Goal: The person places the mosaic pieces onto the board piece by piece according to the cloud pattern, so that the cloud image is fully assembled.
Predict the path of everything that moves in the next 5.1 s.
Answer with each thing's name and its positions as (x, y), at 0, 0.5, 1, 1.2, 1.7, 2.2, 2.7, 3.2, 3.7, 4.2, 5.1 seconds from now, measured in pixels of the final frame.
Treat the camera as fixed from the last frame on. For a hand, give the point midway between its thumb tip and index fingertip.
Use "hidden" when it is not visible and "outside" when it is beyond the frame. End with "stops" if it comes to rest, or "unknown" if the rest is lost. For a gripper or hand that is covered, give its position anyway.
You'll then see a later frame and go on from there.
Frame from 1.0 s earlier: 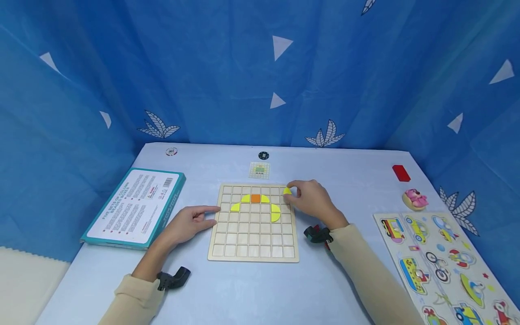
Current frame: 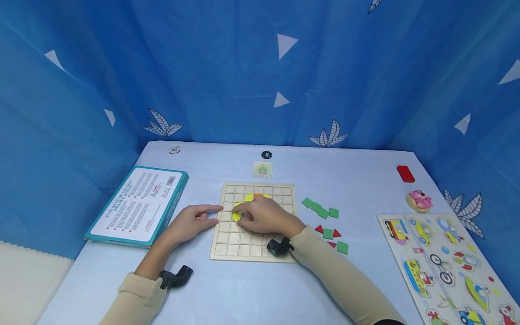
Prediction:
green square tile: (327, 234) (327, 234) (327, 234) (327, 234) (327, 234) (327, 234) (327, 234) (327, 234) (326, 232) (289, 231) (248, 205)
right hand: (233, 219) (235, 217) (233, 214) (233, 214) (249, 207) (312, 212) (334, 234) (331, 238) (329, 236) (291, 234) (249, 206)

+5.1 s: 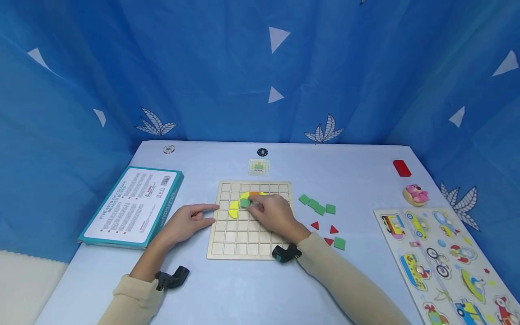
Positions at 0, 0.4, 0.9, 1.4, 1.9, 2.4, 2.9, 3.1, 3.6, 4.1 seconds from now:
green square tile: (340, 244) (340, 244) (340, 244) (340, 244) (340, 244) (339, 243) (339, 243) (341, 243) (314, 233) (270, 213)
right hand: (245, 205) (245, 206) (249, 199) (298, 215) (345, 235) (342, 248) (342, 250) (342, 248) (316, 239) (271, 218)

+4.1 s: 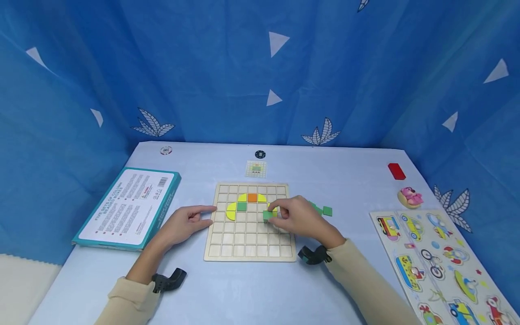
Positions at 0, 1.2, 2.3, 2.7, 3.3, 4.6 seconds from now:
green square tile: (268, 215) (252, 206) stops
green square tile: (327, 211) (327, 211) (327, 211) (327, 211) (328, 211) (278, 204)
right hand: (269, 220) (251, 208) (331, 211) (330, 214) (330, 214) (277, 207)

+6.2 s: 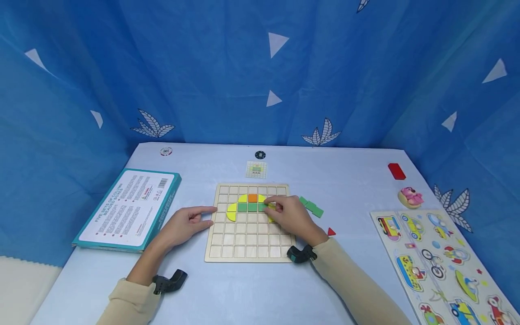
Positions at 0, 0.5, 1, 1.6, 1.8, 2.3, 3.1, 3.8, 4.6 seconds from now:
green square tile: (318, 212) (318, 212) (318, 212) (317, 211) (318, 211) (320, 208) (275, 212) (263, 217) (263, 216)
right hand: (263, 208) (308, 208) (324, 216) (323, 217) (323, 217) (324, 212) (279, 215) (264, 219) (277, 209)

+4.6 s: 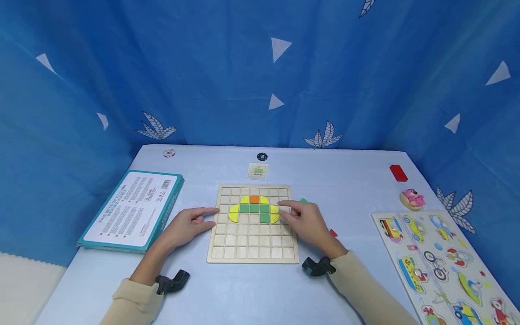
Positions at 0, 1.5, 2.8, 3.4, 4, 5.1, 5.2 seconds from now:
green square tile: hidden (312, 207) (255, 217) stops
right hand: (279, 211) (316, 212) (256, 219) (255, 219) (282, 201) (306, 207) (306, 207)

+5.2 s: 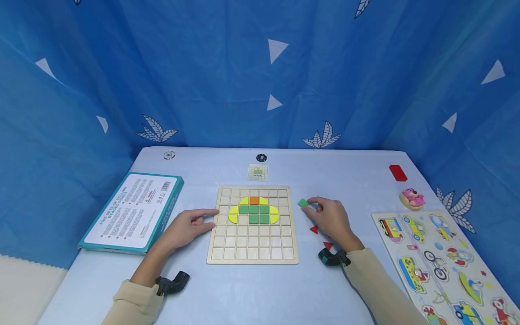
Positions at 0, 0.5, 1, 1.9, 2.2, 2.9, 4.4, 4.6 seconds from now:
green square tile: (303, 204) (297, 204) (262, 211) (243, 218) stops
red triangle tile: (314, 229) (314, 229) (314, 229) (314, 229) (314, 229) (314, 229) (301, 232) (286, 235)
right hand: (305, 207) (299, 207) (263, 215) (243, 220) (245, 218) (316, 228) (300, 234) (285, 238)

